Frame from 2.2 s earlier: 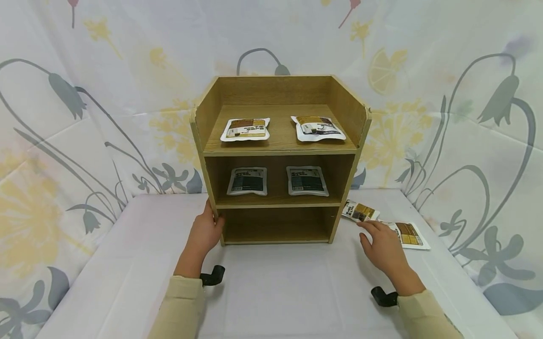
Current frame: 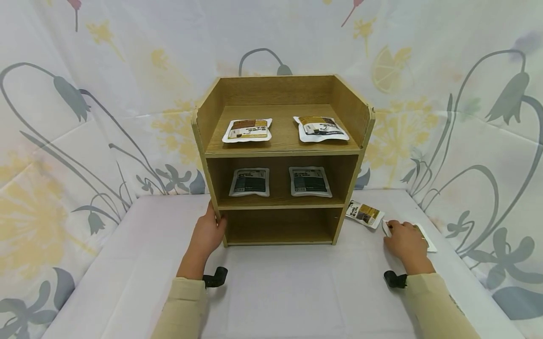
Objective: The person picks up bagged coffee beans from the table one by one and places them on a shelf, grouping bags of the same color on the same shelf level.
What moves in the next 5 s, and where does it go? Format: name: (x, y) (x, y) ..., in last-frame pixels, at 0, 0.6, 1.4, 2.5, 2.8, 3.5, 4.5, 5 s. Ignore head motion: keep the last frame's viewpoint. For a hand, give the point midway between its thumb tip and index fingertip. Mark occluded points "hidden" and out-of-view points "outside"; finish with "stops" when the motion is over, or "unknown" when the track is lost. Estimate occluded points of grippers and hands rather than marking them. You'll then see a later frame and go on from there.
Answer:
white coffee bag with yellow-brown label: (409, 235) (411, 236) (410, 235) (402, 226) (399, 225) (386, 223) (362, 231) (346, 235)
right hand: (389, 231) (394, 232) (399, 229) (404, 220) (402, 218) (393, 214) (373, 222) (357, 226)

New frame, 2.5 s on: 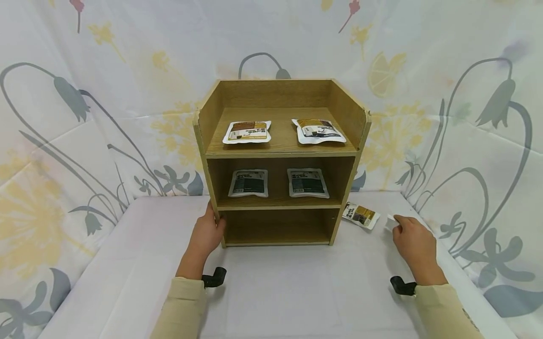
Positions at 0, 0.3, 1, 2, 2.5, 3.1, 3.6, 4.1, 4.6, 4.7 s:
white coffee bag with yellow-brown label: (397, 226) (394, 225) (382, 222) (359, 230) (344, 234) (322, 233) (302, 233) (285, 233) (271, 231) (268, 230)
right hand: (399, 220) (397, 219) (388, 215) (369, 222) (353, 226) (330, 226) (309, 226) (291, 226) (278, 224) (276, 224)

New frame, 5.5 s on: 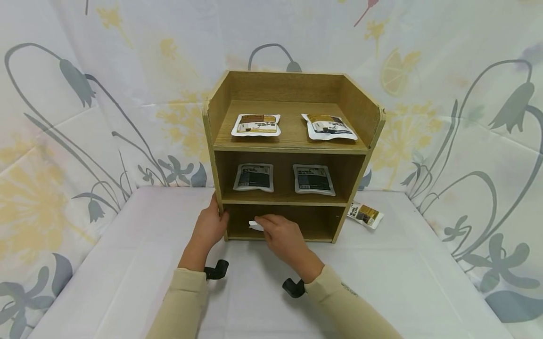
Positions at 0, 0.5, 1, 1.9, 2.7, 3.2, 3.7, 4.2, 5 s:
right hand: (262, 223) (254, 229) (253, 231) (251, 227) (253, 231) (265, 232) (282, 238) (297, 241) (333, 240)

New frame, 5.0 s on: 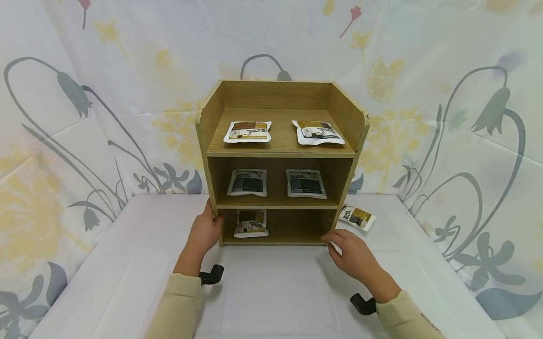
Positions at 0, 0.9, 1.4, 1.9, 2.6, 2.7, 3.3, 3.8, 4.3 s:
right hand: (326, 242) (345, 235) (354, 230) (358, 225) (359, 220) (359, 220) (359, 219) (358, 214) (360, 211)

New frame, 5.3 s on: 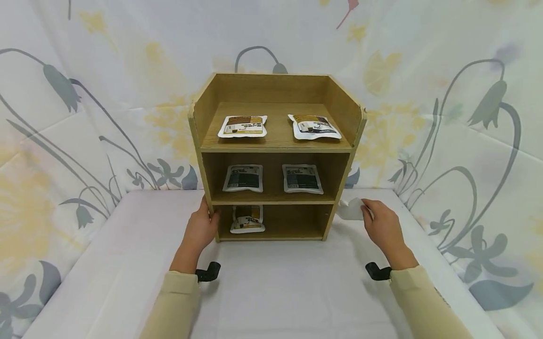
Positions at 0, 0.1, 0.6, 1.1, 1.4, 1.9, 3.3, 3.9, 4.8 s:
white coffee bag with yellow-brown label: (353, 210) (354, 210) (357, 214) (358, 225) (359, 232) (352, 238) (310, 223) (303, 222) (300, 225)
right hand: (364, 204) (365, 204) (372, 207) (375, 214) (374, 219) (365, 225) (326, 214) (314, 216) (298, 232)

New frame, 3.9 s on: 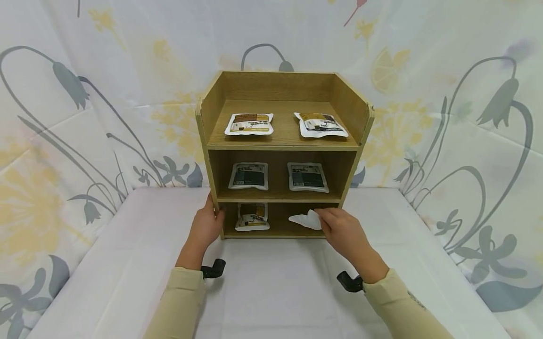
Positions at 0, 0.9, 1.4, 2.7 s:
right hand: (319, 215) (303, 230) (299, 229) (298, 225)

